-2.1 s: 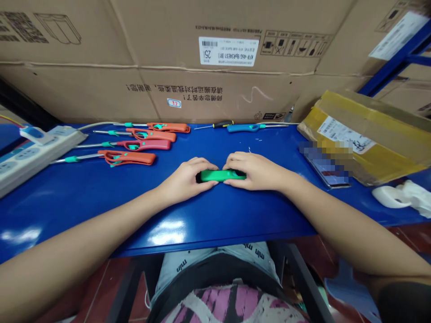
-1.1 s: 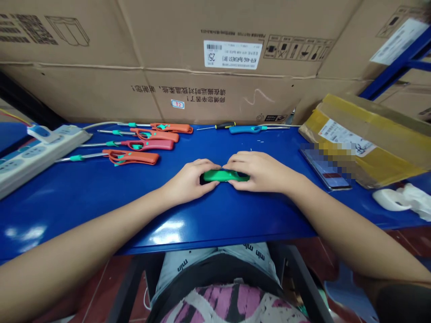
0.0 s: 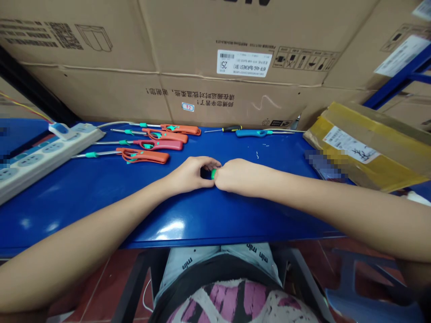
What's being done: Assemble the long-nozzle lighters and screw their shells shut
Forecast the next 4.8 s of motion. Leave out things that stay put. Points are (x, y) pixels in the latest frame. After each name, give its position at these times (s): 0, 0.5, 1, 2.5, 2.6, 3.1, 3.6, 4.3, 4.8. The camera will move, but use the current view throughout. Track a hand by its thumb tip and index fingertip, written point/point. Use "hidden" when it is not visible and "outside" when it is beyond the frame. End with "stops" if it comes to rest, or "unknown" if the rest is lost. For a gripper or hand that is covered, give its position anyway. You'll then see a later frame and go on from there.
green long-nozzle lighter body: (213, 178) (225, 178) (236, 178) stops
green lighter shell half: (213, 173) (223, 171) (242, 165) stops
left hand: (217, 182)/(222, 169) (219, 182)/(221, 167) (220, 168)/(218, 162) (226, 184)/(228, 174) (226, 184)/(228, 174) (227, 184)/(228, 174) (227, 183)/(228, 174) (224, 179)/(232, 171) (227, 182)/(232, 174)
right hand: (226, 180)/(225, 187) (228, 174)/(229, 176) (250, 159)/(249, 160) (266, 180)/(268, 181) (266, 180)/(267, 182) (271, 179)/(270, 185) (263, 182)/(264, 182) stops

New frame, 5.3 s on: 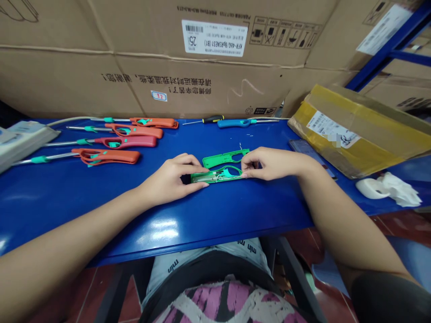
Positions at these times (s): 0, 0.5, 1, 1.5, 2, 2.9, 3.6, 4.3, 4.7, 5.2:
green lighter shell half: (225, 158) (225, 158) (225, 158) (225, 158) (219, 149) (217, 164) (217, 173) stops
left hand: (207, 184)/(210, 173) (208, 186)/(212, 175) (208, 185)/(211, 175) (206, 177)/(207, 173) (190, 145)/(192, 152) (205, 178)/(204, 164) (202, 184)/(204, 173) stops
right hand: (243, 176)/(250, 178) (236, 179)/(253, 178) (234, 173)/(241, 169) (235, 161)/(234, 153) (234, 147)/(237, 149) (227, 171)/(220, 156) (225, 181)/(220, 170) (222, 180)/(219, 170) stops

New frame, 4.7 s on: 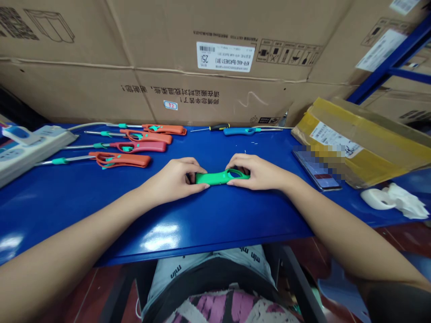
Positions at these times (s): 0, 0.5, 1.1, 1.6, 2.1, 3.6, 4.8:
right hand: (230, 184)/(227, 174) (231, 185)/(226, 172) (245, 176)/(245, 177) (246, 177)/(246, 176) (245, 177)/(240, 174) (229, 177)/(225, 175) (224, 178)/(223, 176)

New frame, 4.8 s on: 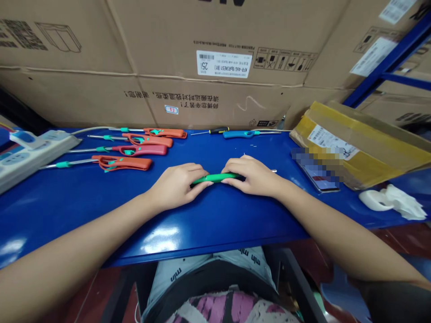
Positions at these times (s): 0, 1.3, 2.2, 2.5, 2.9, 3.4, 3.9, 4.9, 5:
green long-nozzle lighter body: (220, 179) (219, 181) (225, 176) (224, 181) (225, 177) (222, 176) (224, 179) (228, 186) (222, 187)
green lighter shell half: (220, 177) (218, 179) (225, 174) (224, 179) (225, 174) (222, 175) (224, 178) (228, 184) (222, 185)
small silver screw: hidden hidden hidden hidden hidden hidden hidden (249, 146) (234, 154)
left hand: (212, 183)/(209, 181) (207, 174)/(215, 174) (221, 186)/(218, 176) (219, 187)/(214, 185) (214, 181)/(208, 179) (211, 181)/(204, 179) (212, 186)/(216, 175) (218, 189)/(221, 176) (216, 181)/(218, 170)
right hand: (224, 181)/(223, 178) (218, 188)/(218, 178) (225, 185)/(232, 182) (223, 191)/(234, 188) (231, 181)/(234, 179) (235, 181)/(238, 179) (255, 150)/(253, 147) (250, 146)/(251, 148) (238, 153)/(238, 155)

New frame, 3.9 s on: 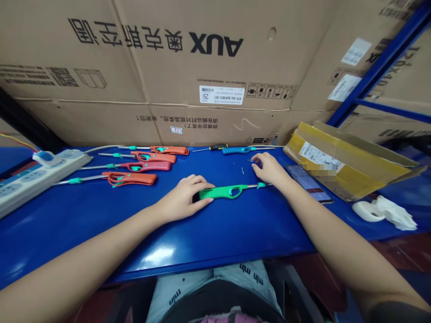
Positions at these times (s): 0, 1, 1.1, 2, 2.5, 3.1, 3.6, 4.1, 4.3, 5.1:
black and yellow screwdriver: (213, 148) (213, 148) (213, 148) (213, 148) (213, 148) (208, 144) (232, 151) (238, 159) (236, 159) (234, 161)
small silver screw: hidden (247, 162) (232, 169) (216, 190) (211, 190) stops
left hand: (213, 199)/(217, 189) (219, 202)/(221, 189) (217, 195)/(219, 184) (216, 193)/(215, 195) (212, 191)/(210, 192) (215, 210)/(217, 212) (214, 190)/(210, 190) stops
right hand: (253, 164)/(251, 162) (248, 161)/(248, 163) (236, 168)/(236, 170) (218, 189)/(217, 191) (220, 154)/(216, 148) (213, 148)/(209, 144) (232, 152)/(236, 147) (244, 139)/(240, 149) (244, 141)/(239, 150) (241, 145)/(237, 152)

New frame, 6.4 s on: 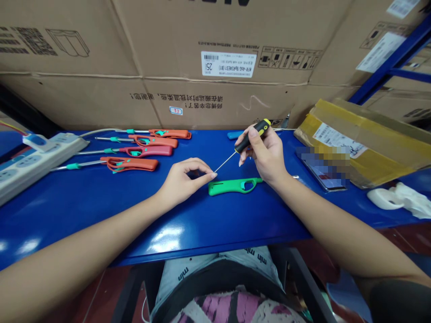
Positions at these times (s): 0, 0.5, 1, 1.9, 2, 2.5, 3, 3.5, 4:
black and yellow screwdriver: (243, 144) (243, 144) (245, 146) (232, 168) (232, 168) (231, 171) (230, 173) (231, 174) (234, 170)
small silver screw: (215, 172) (215, 171) (217, 177) (220, 193) (220, 193) (220, 194) (220, 194) (221, 195) (223, 193)
left hand: (219, 176)/(215, 177) (218, 175)/(215, 175) (221, 199)/(221, 184) (228, 208)/(227, 190) (228, 208)/(227, 190) (228, 207)/(228, 191) (228, 207)/(226, 192) (229, 208)/(229, 192) (230, 208)/(230, 191)
right hand: (250, 129)/(248, 134) (247, 128)/(248, 134) (250, 128)/(249, 133) (228, 160)/(230, 155) (228, 159)/(230, 155) (227, 163)/(229, 158) (224, 167)/(221, 154) (228, 169)/(222, 143) (235, 162)/(217, 144)

